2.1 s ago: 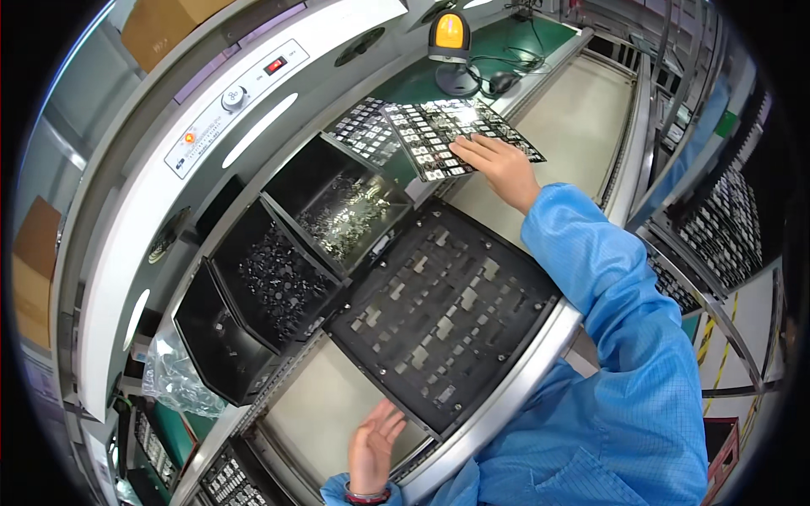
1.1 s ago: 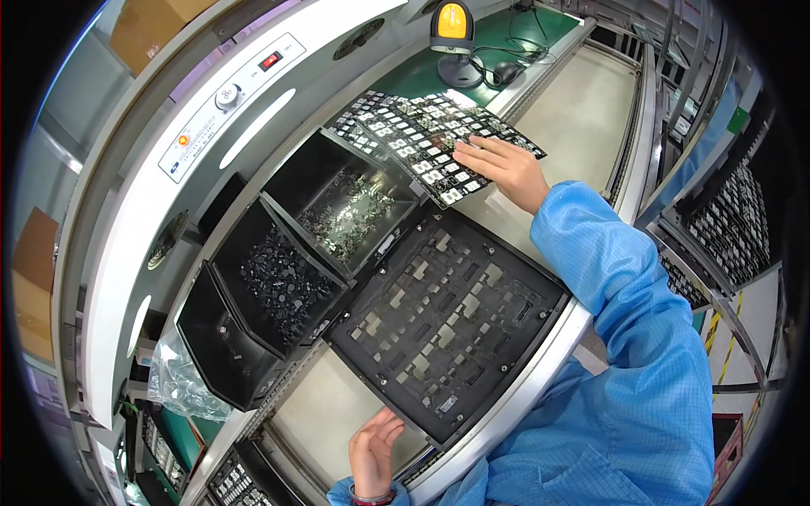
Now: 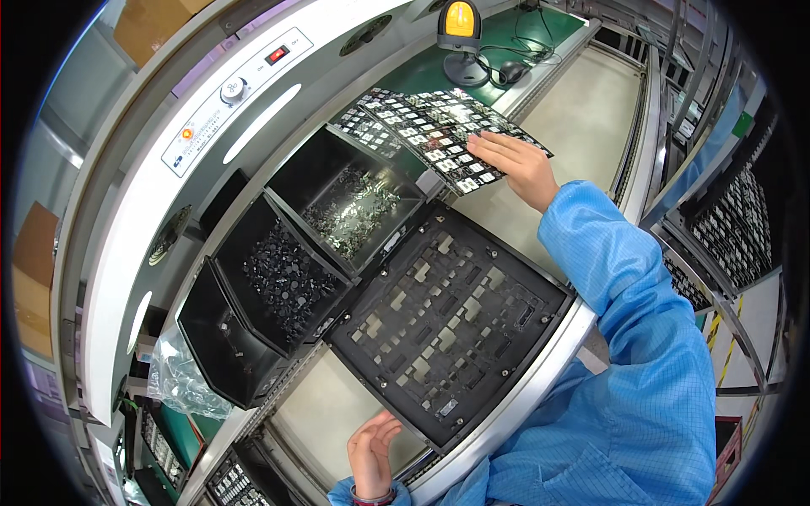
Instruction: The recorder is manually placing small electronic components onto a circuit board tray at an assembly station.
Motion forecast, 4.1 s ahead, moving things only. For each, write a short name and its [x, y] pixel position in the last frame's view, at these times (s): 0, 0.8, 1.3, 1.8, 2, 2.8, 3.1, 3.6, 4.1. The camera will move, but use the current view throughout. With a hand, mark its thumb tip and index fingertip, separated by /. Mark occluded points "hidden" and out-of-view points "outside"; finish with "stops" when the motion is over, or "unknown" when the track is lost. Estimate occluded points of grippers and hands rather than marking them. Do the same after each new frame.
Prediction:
black circuit board panel with white pads: [453, 135] [490, 122] [490, 123] [485, 123] [487, 120] [411, 276] [375, 354] [464, 359] [462, 297]
left hand: [371, 429]/[385, 414] [370, 429]/[385, 415] [370, 429]/[385, 415] [371, 429]/[385, 415] [371, 429]/[385, 415] [474, 445]/[415, 376] [484, 426]/[476, 366] [392, 412]/[418, 369] [345, 429]/[337, 385]
right hand: [503, 158]/[472, 145] [516, 146]/[490, 129] [516, 146]/[491, 129] [516, 145]/[491, 130] [517, 143]/[491, 127] [499, 304]/[464, 289] [471, 417]/[423, 392] [556, 273]/[535, 248] [527, 246]/[508, 229]

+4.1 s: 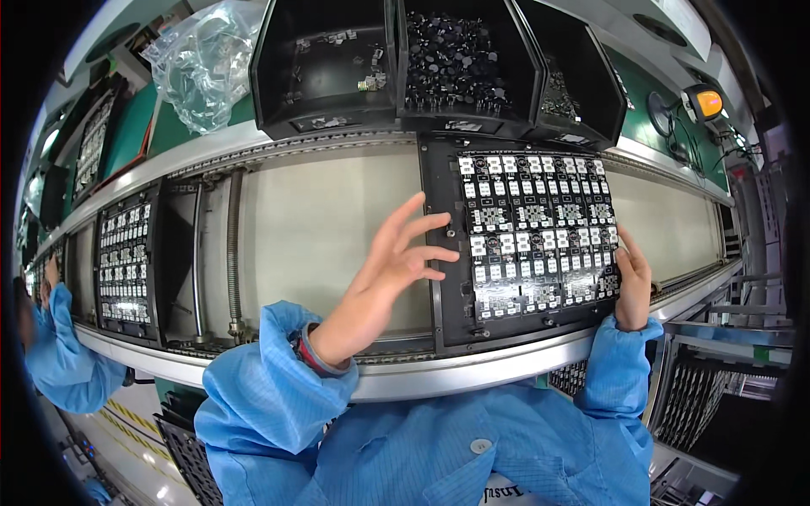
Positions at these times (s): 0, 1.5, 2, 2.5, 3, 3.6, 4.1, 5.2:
black carrier tray: [529, 238] [529, 238] [529, 238] [529, 238] [529, 238] [529, 238] [500, 233] [541, 233]
left hand: [413, 247]/[418, 193] [452, 322]/[464, 289] [423, 174]/[432, 149] [416, 170]/[426, 147] [416, 170]/[432, 154] [391, 277]/[377, 213] [402, 300]/[388, 234] [432, 98]/[433, 96]
right hand: [618, 251]/[614, 227] [592, 322]/[591, 286] [594, 302]/[597, 276] [547, 175]/[542, 161] [508, 154]/[515, 157] [560, 156]/[564, 148] [568, 136]/[565, 135] [536, 154]/[532, 147]

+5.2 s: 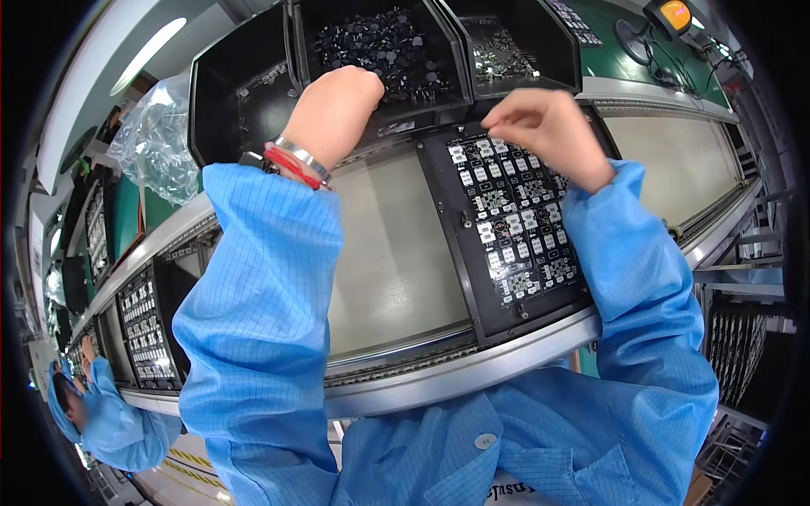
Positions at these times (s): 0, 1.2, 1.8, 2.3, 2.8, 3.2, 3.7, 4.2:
small black round component: hidden hidden [437, 171] [439, 157] [433, 155] [440, 156] [439, 160] [432, 160]
left hand: [362, 104]/[365, 101] [370, 95]/[381, 93] [429, 174]/[436, 164] [428, 162]/[439, 148] [424, 160]/[440, 141] [427, 159]/[441, 146] [425, 162]/[438, 151] [422, 165]/[429, 156]
right hand: [496, 127]/[490, 120] [482, 136]/[472, 117] [477, 72]/[471, 66] [478, 74]/[476, 70] [488, 54]/[472, 46] [521, 51]/[503, 32] [647, 444]/[620, 478] [675, 414]/[652, 475]

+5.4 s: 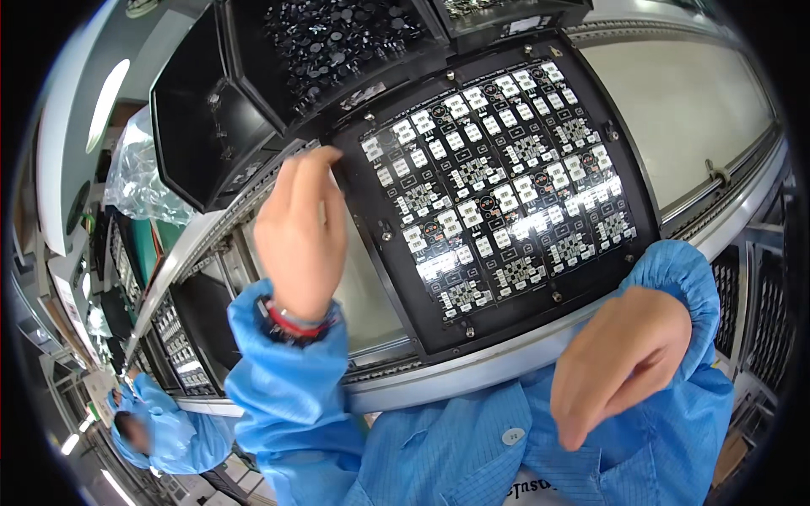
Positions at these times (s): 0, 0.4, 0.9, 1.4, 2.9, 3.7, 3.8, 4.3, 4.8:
small black round component: hidden hidden hidden hidden [442, 179] [498, 169] [512, 173] [511, 173] hidden
small silver metal component: hidden [572, 306] [486, 201] [466, 208] [466, 208] hidden hidden hidden hidden
left hand: [327, 181]/[334, 157] [403, 261]/[384, 216] [363, 58]/[376, 57] [333, 67]/[341, 64] [428, 190]/[430, 144] [450, 211]/[496, 177] [453, 215]/[500, 183] [455, 210]/[505, 180] [453, 212]/[505, 173]
right hand: [595, 423]/[550, 444] [574, 308]/[561, 209] [506, 200]/[476, 172] [494, 179]/[455, 151] outside outside outside outside outside

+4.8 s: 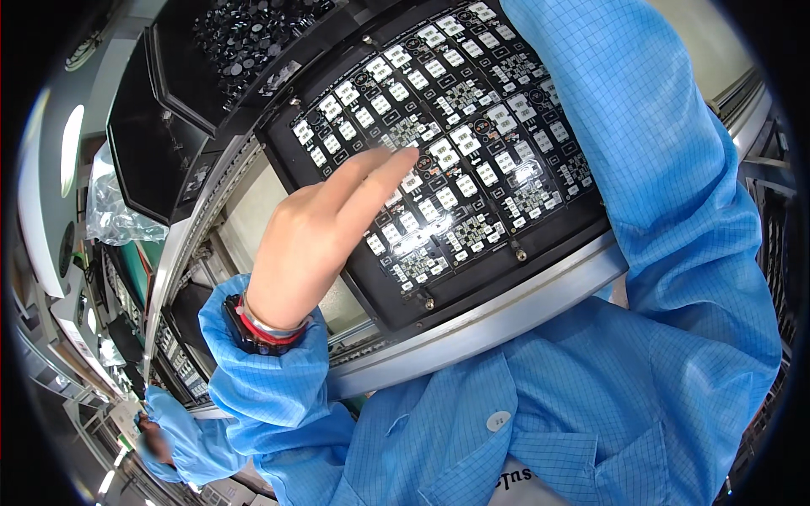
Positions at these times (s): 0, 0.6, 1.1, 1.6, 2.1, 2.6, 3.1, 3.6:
small black round component: hidden hidden hidden hidden hidden [340, 93] [344, 79] [346, 72]
left hand: [357, 208]/[402, 157] [364, 219]/[402, 168] [277, 89]/[286, 52] [272, 31]/[279, 27] [248, 7]/[243, 12] [338, 111]/[339, 85] [334, 91]/[341, 67] [337, 83]/[343, 62]
right hand: outside outside [367, 65]/[353, 65] [366, 66]/[343, 60] outside outside outside outside

